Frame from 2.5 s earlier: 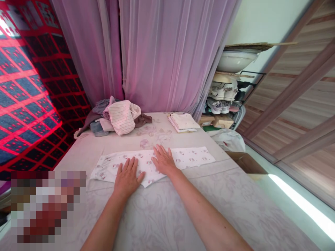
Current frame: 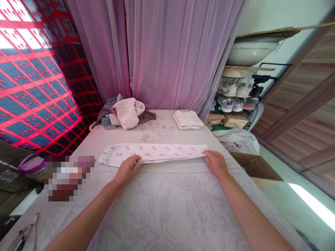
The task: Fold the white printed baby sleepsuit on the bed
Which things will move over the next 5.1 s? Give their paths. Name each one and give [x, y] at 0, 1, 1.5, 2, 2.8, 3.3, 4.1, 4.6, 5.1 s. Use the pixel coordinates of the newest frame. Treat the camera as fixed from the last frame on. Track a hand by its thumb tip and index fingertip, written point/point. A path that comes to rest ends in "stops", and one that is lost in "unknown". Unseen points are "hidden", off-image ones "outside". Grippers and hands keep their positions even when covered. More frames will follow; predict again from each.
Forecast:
white printed baby sleepsuit: [156, 153] [156, 151] [163, 158] [161, 163] stops
left hand: [142, 162]/[141, 162] [110, 160]/[115, 157] [112, 149]/[116, 145] [152, 158]/[152, 150] [154, 158]/[154, 149] [165, 161]/[163, 151] [158, 158]/[153, 148] [137, 158]/[135, 149] [113, 155]/[113, 154]
right hand: [207, 157]/[202, 153] [216, 134]/[215, 133] [217, 148]/[221, 143] [174, 155]/[173, 145] [159, 157]/[160, 149] [195, 159]/[197, 152] [201, 159]/[203, 153] unknown

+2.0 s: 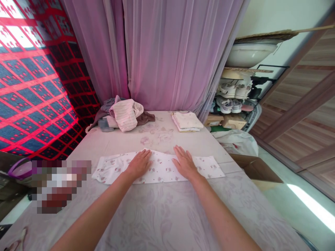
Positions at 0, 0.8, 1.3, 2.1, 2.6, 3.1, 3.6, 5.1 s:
left hand: [151, 162]/[151, 154] [154, 162]/[153, 153] [165, 165]/[162, 154] [158, 162]/[153, 151] [136, 163]/[133, 152] [111, 160]/[110, 158] [111, 156]/[109, 153] [100, 169]/[100, 160]
right hand: [175, 158]/[173, 148] [159, 162]/[160, 153] [196, 163]/[197, 155] [202, 162]/[204, 156] unknown

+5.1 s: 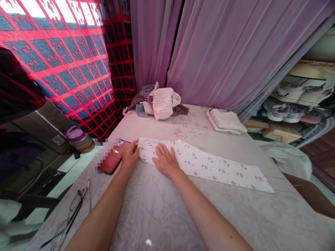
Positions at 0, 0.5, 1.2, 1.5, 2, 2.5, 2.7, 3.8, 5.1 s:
white printed baby sleepsuit: [196, 162] [195, 163] [195, 162] [195, 162] [189, 159] [191, 160] [190, 159] [195, 160] [194, 160]
left hand: [138, 148]/[138, 141] [133, 146]/[134, 139] [139, 150]/[142, 141] [153, 156]/[156, 151] [168, 174]/[172, 168] [167, 173]/[170, 160] [167, 173]/[168, 157] [165, 170]/[167, 156] [183, 142]/[182, 139]
right hand: [154, 157]/[156, 146] [139, 153]/[143, 142] [150, 151]/[154, 141] [163, 152]/[164, 144] [197, 149]/[195, 149] [195, 152]/[195, 144] [192, 159]/[193, 150] [239, 168]/[239, 160] [256, 167]/[251, 163]

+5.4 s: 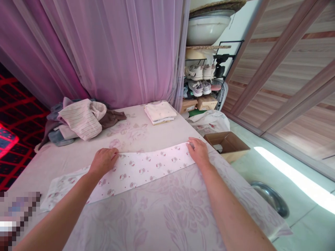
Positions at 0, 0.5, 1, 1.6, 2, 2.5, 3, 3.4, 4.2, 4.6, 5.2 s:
left hand: [118, 154]/[117, 156] [118, 154]/[118, 156] [141, 160]/[142, 156] [141, 151]/[141, 154] [142, 150]/[141, 152] [153, 175]/[154, 171] [154, 174]/[155, 163] [154, 175]/[155, 162] [149, 179]/[148, 165] stops
right hand: [188, 144]/[186, 143] [188, 144]/[188, 145] [188, 145]/[187, 145] [189, 145]/[188, 146] [189, 145]/[189, 145] [189, 147]/[192, 149] [188, 147]/[192, 143] [189, 149]/[191, 144] [154, 151]/[153, 151] [146, 156]/[146, 155] [150, 161]/[149, 154]

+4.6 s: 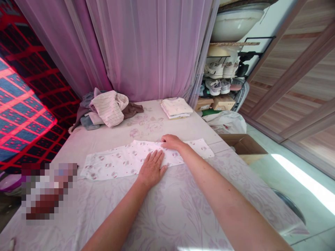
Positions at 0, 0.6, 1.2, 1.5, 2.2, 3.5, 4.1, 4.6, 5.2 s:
left hand: [166, 166]/[165, 153] [167, 167]/[164, 155] [156, 154]/[150, 143] [155, 154]/[149, 142] [154, 154]/[150, 144] [156, 155]/[154, 147] [133, 143]/[131, 143] [133, 141]/[131, 142] [120, 144]/[117, 148]
right hand: [163, 145]/[162, 144] [167, 150]/[165, 144] [195, 148]/[194, 142] [211, 148]/[211, 152] [211, 151]/[211, 154] [192, 150]/[192, 142] stops

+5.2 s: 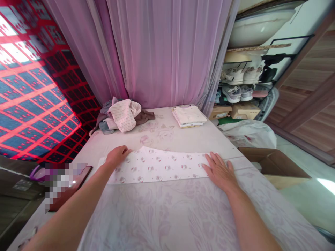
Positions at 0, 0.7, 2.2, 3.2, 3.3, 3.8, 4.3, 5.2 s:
left hand: [130, 150]/[127, 153] [110, 156]/[112, 153] [118, 166]/[120, 160] [118, 165]/[117, 158] [118, 166]/[117, 158] [118, 165]/[117, 158] [118, 165]/[117, 158] [113, 167]/[115, 161]
right hand: [205, 163]/[205, 155] [206, 164]/[206, 156] [140, 149]/[140, 147] [143, 173]/[147, 161] [148, 172]/[151, 160] [180, 165]/[182, 155] [200, 164]/[203, 155] [220, 167]/[224, 167]

